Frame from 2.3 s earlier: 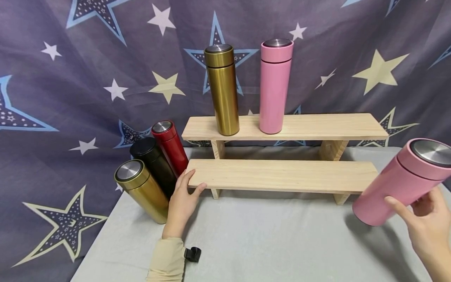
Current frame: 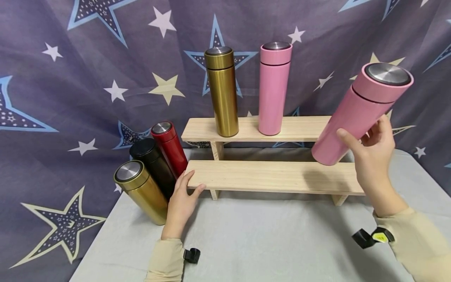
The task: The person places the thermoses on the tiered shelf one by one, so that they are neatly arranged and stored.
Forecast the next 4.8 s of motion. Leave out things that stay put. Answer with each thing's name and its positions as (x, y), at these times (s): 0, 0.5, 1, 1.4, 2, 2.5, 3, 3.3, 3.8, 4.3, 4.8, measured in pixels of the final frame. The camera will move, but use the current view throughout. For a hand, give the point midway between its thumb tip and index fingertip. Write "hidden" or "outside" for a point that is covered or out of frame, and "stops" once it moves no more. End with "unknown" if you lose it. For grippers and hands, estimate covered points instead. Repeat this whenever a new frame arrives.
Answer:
pink thermos: (358, 116) (353, 97) (348, 86) (340, 84) (333, 85) (332, 86) stops
right hand: (346, 120) (342, 101) (338, 87) (330, 83) (324, 82) (323, 83) (323, 84) (327, 88) (351, 119) (380, 154) (377, 171)

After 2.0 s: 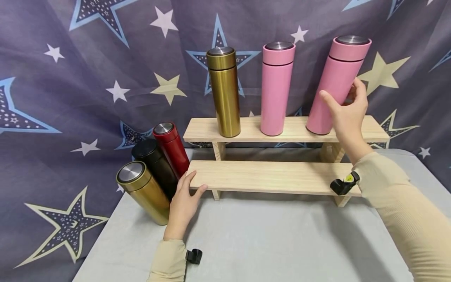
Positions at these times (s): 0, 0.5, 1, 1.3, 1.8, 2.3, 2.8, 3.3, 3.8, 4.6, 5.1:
right hand: (328, 83) (327, 83) (326, 84) (331, 88) (355, 120) (384, 156) (381, 172) (378, 176) (373, 176) stops

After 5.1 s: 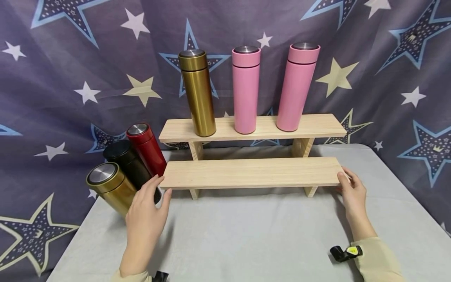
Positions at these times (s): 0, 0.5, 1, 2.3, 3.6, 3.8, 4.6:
gold thermos: (116, 193) (116, 193) (116, 193) (120, 196) (122, 199) (123, 200) (152, 196)
left hand: (163, 183) (125, 198) (108, 205) (123, 198) (126, 201) (128, 202) (157, 201)

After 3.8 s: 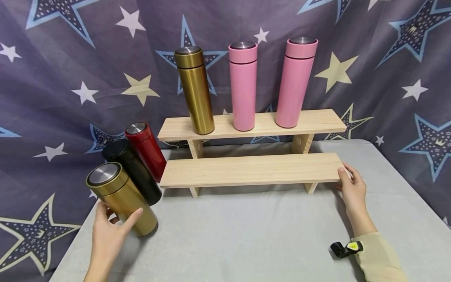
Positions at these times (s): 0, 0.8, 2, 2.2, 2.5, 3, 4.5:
gold thermos: (123, 200) (151, 195) (197, 189) (201, 189) (204, 189) (216, 188) (276, 159)
left hand: (127, 202) (156, 200) (198, 192) (202, 193) (206, 193) (217, 190) (273, 166)

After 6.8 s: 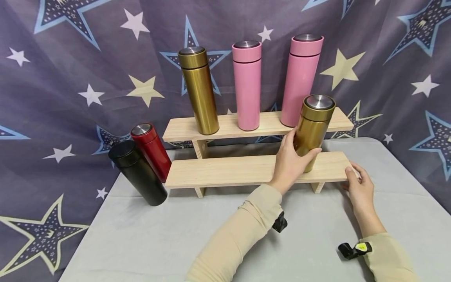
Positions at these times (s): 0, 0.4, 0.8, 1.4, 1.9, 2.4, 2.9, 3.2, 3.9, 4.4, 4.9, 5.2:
left hand: (303, 137) (300, 139) (288, 143) (247, 153) (194, 156) (149, 162) (127, 164) (128, 166) (136, 173) (137, 174) (136, 174) (132, 172)

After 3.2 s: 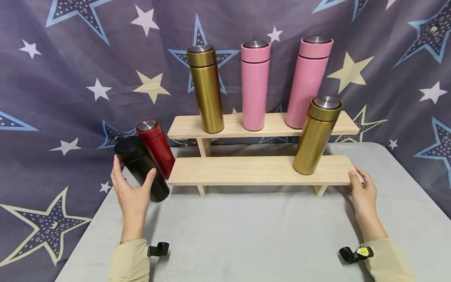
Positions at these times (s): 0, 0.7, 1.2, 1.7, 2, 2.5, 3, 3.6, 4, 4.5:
black thermos: (142, 168) (142, 168) (142, 168) (141, 169) (136, 166) (122, 159) (139, 156) (186, 148) (213, 145) (241, 139)
left hand: (133, 162) (140, 169) (142, 170) (141, 170) (137, 168) (128, 164) (145, 162) (187, 154) (211, 150) (236, 141)

